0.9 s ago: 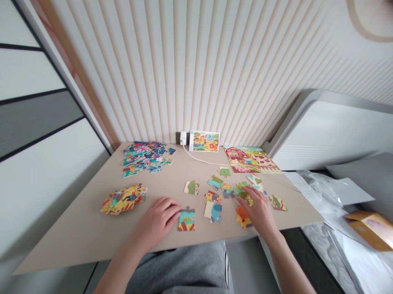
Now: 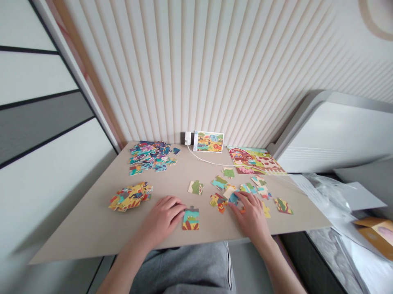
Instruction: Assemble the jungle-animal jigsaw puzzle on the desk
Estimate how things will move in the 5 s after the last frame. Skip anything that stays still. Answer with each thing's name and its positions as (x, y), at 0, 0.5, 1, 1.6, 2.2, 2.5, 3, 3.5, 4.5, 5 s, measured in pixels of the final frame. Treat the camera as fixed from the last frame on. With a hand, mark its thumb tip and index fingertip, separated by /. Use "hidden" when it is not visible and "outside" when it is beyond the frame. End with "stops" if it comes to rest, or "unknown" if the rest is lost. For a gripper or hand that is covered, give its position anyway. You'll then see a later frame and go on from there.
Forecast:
stack of yellow animal puzzle pieces: (130, 197) (130, 197) (134, 197) (135, 197) (112, 193) (130, 196) (134, 196) (133, 198) (117, 195) (114, 195)
left hand: (182, 211)/(188, 210) (155, 207)/(162, 198) (125, 212)/(129, 201) (136, 210)/(137, 187) (116, 195)/(120, 184) (133, 200)/(135, 186) (139, 200)/(137, 184) (137, 203)/(139, 185) (123, 195)/(125, 182) (121, 194)/(123, 184)
right hand: (232, 204)/(233, 194) (214, 208)/(208, 203) (214, 210)/(211, 204) (213, 210)/(210, 204) (212, 210)/(209, 204) (212, 208)/(209, 204) (214, 210)/(210, 206) (200, 238)/(191, 230) (176, 218)/(171, 215) (148, 206)/(141, 199)

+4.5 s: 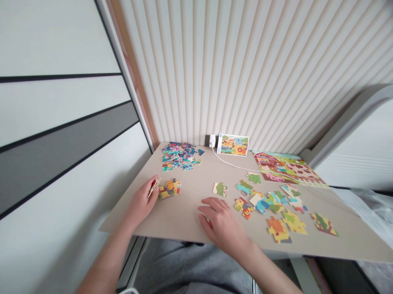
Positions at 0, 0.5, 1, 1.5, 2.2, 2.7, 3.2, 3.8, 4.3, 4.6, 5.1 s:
stack of yellow animal puzzle pieces: (154, 187) (151, 187) (161, 194) (160, 193) (145, 187) (144, 204) (152, 199) (158, 186) (152, 189) stops
yellow puzzle piece with red lion mane: hidden hidden hidden hidden hidden hidden hidden (169, 197) (169, 196) (169, 196) (134, 181)
blue elephant puzzle piece: hidden hidden hidden hidden hidden hidden hidden hidden (183, 186) (190, 184) (191, 188)
left hand: (158, 188)/(159, 177) (157, 187)/(157, 178) (168, 197)/(167, 184) (168, 198)/(164, 184) (152, 185)/(153, 179) (150, 207)/(151, 192) (152, 205)/(158, 191) (154, 194)/(162, 187) (172, 207)/(173, 185) (174, 204)/(174, 187) (140, 183)/(135, 177)
right hand: (203, 215)/(198, 212) (177, 200)/(171, 193) (199, 183)/(193, 180) (207, 182)/(201, 174) (195, 190)/(188, 184) (185, 197)/(177, 191) (167, 211)/(150, 206) (175, 205)/(168, 197) (184, 193)/(179, 177) (192, 190)/(184, 176) (192, 192)/(185, 181)

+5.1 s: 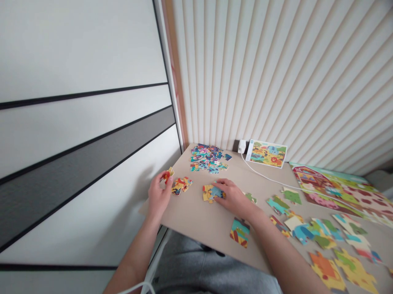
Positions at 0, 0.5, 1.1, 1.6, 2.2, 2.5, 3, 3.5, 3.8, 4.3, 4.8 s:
stack of yellow animal puzzle pieces: (181, 185) (184, 186) (179, 185) (190, 188) (191, 185) (191, 185) (193, 187) (192, 186) (192, 187) (183, 185) (183, 185)
yellow puzzle piece with red lion mane: (167, 176) (186, 185) hidden hidden hidden hidden hidden hidden hidden hidden hidden
blue elephant puzzle piece: (217, 193) (222, 179) (208, 184) (223, 183) (225, 185) (233, 178) (223, 181) (224, 183) (229, 181) (224, 183) (214, 196)
left hand: (172, 178)/(168, 172) (192, 192)/(191, 179) (201, 208)/(202, 182) (203, 200)/(207, 182) (192, 191)/(193, 178) (193, 191)/(195, 178) (193, 194)/(197, 180) (193, 194)/(197, 181) (194, 194)/(196, 178) (204, 186)/(206, 187) (202, 188)/(203, 182)
right hand: (217, 197)/(211, 184) (219, 183)/(222, 171) (215, 182)/(210, 177) (230, 180)/(227, 173) (225, 188)/(224, 176) (228, 177)/(229, 172) (220, 184)/(220, 176) (221, 184)/(221, 177) (224, 180)/(223, 176) (222, 180)/(223, 174) (216, 190)/(211, 177)

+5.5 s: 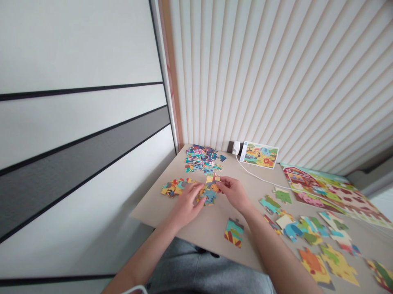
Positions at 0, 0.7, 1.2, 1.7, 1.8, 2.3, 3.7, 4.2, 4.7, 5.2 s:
cream puzzle piece with green treetop: (241, 201) (241, 201) (241, 201) (241, 201) (241, 201) (241, 201) (254, 196) (258, 191) stops
orange and yellow tree-trunk puzzle piece: (213, 181) (230, 186) stops
blue elephant puzzle piece: (209, 195) (203, 191) stops
left hand: (205, 198)/(206, 186) (202, 198)/(205, 196) (217, 224)/(222, 226) (227, 231)/(239, 226) (226, 231)/(237, 225) (225, 230)/(234, 223) (225, 228)/(235, 223) (224, 229)/(235, 225) (224, 228)/(235, 224) (228, 203)/(234, 197)
right hand: (216, 182)/(214, 181) (237, 180)/(235, 178) (268, 227)/(261, 220) (274, 240)/(266, 233) (275, 240)/(267, 233) (276, 240)/(268, 234) (259, 191)/(254, 194) (267, 190)/(260, 188) stops

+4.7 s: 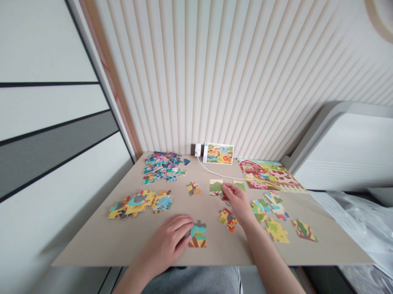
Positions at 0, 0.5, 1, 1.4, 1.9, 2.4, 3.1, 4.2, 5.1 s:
cream puzzle piece with green treetop: (217, 188) (216, 188) (206, 179) (199, 179) stops
orange and yellow tree-trunk puzzle piece: (193, 189) (194, 188) (199, 195) stops
blue and cream puzzle piece: (244, 212) (244, 212) (244, 212) (244, 212) (244, 212) (244, 212) (244, 212) (262, 208) (285, 211)
left hand: (187, 235)/(197, 227) (190, 208)/(197, 200) (189, 209)/(201, 202) (189, 208)/(202, 202) (188, 214)/(198, 206) (177, 237)/(184, 227) (177, 239)/(184, 228) unknown
right hand: (222, 185)/(219, 185) (222, 185)/(220, 186) (207, 176)/(210, 178) (204, 179)/(204, 178) (221, 230)/(215, 228) (229, 247)/(224, 243) (253, 252)/(251, 242) (260, 216)/(257, 205) (280, 215)/(274, 200)

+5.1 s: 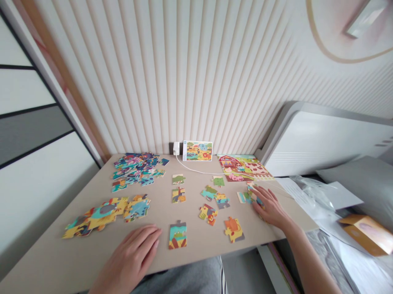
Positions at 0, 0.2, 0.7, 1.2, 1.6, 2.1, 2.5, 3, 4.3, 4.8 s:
teal and green puzzle piece: (209, 194) (209, 194) (209, 194) (209, 194) (208, 193) (220, 197) (223, 195) (228, 191) stops
teal puzzle piece with cream edge: (244, 198) (243, 197) (242, 194) (242, 190) stops
left hand: (155, 244)/(163, 231) (155, 244)/(162, 230) (161, 229)/(170, 219) (181, 188)/(183, 182) (180, 198)/(185, 195) (186, 215)/(177, 219) (171, 192)/(167, 198) (167, 190)/(178, 183) stops
right hand: (254, 202)/(249, 189) (245, 204)/(240, 192) (233, 193)/(227, 185) (220, 185)/(214, 180) (209, 198)/(206, 188) (219, 204)/(217, 191) (225, 203)/(221, 188) (202, 198)/(198, 187) (182, 193)/(179, 188) (226, 198)/(226, 187)

